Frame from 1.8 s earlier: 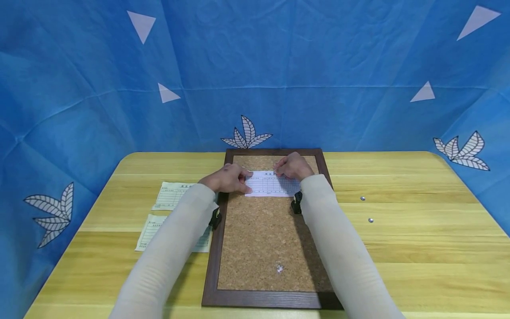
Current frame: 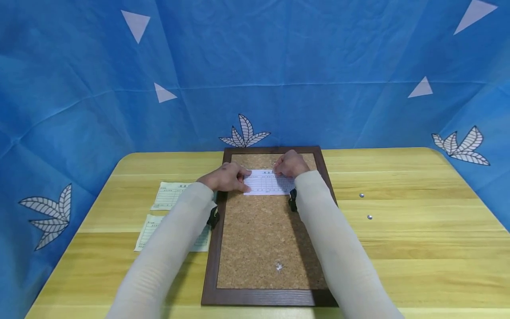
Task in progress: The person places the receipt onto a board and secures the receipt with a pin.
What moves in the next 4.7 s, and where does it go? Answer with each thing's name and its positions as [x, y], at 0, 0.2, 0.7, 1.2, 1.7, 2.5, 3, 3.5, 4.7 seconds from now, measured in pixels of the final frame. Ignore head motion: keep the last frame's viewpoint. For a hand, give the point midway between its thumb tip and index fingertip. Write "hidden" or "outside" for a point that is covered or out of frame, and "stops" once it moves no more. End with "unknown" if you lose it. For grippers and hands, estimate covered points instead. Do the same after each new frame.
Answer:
left hand: [253, 180] [252, 180] [252, 180] [247, 184] [237, 178] [214, 182] [199, 185] [190, 188] [175, 186]
right hand: [278, 171] [278, 171] [277, 168] [275, 165] [281, 168] [298, 178] [313, 191] [323, 200] [334, 210]

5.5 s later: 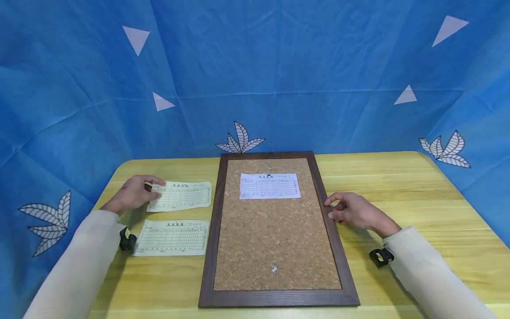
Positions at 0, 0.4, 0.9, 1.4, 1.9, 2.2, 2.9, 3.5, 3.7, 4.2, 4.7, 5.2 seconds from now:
pale green receipt: [180, 197] [180, 193] [179, 192] [179, 190] [178, 190] [180, 189] [183, 187] [191, 189] [192, 190] [198, 192] [203, 192] [208, 193]
left hand: [167, 190] [166, 188] [164, 186] [164, 184] [162, 183] [164, 181] [168, 178] [175, 181] [176, 182] [182, 183] [186, 184] [191, 184]
right hand: [327, 211] [327, 211] [327, 211] [327, 211] [327, 211] [328, 211] [330, 212] [333, 213] [332, 213] [330, 211] [319, 204] [304, 200]

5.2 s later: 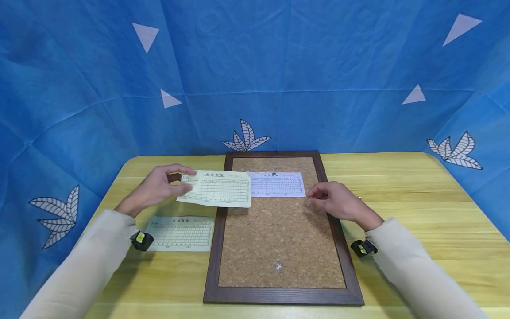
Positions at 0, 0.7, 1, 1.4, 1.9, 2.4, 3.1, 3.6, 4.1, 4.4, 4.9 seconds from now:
pale green receipt: [214, 189] [222, 190] [224, 190] [227, 190] [230, 191] [233, 193] [239, 193] [249, 192] [256, 193] [260, 194] [266, 196]
left hand: [197, 181] [203, 182] [206, 182] [208, 182] [211, 183] [214, 184] [217, 186] [223, 188] [230, 191] [233, 192] [239, 193]
right hand: [309, 199] [295, 198] [291, 198] [285, 196] [278, 197] [271, 196] [272, 195] [282, 192] [289, 191] [292, 192] [298, 194]

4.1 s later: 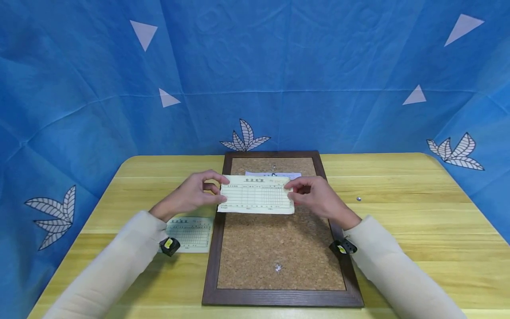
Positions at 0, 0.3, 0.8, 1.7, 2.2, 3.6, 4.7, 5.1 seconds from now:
pale green receipt: [256, 194] [260, 195] [266, 196] [272, 202] [274, 205] [276, 211] [276, 214] [276, 215]
left hand: [229, 192] [232, 192] [238, 194] [246, 199] [247, 201] [250, 208] [251, 211] [252, 212]
right hand: [289, 192] [292, 192] [298, 195] [302, 196] [303, 198] [303, 205] stops

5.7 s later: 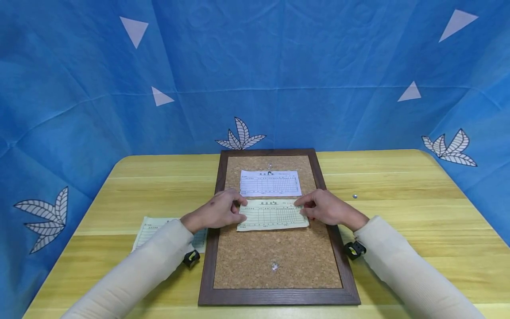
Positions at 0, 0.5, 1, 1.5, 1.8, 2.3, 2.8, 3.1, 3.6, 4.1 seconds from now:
right hand: [299, 207] [299, 206] [299, 207] [299, 207] [299, 207] [299, 207] [300, 208] [302, 208] [313, 202] [325, 198]

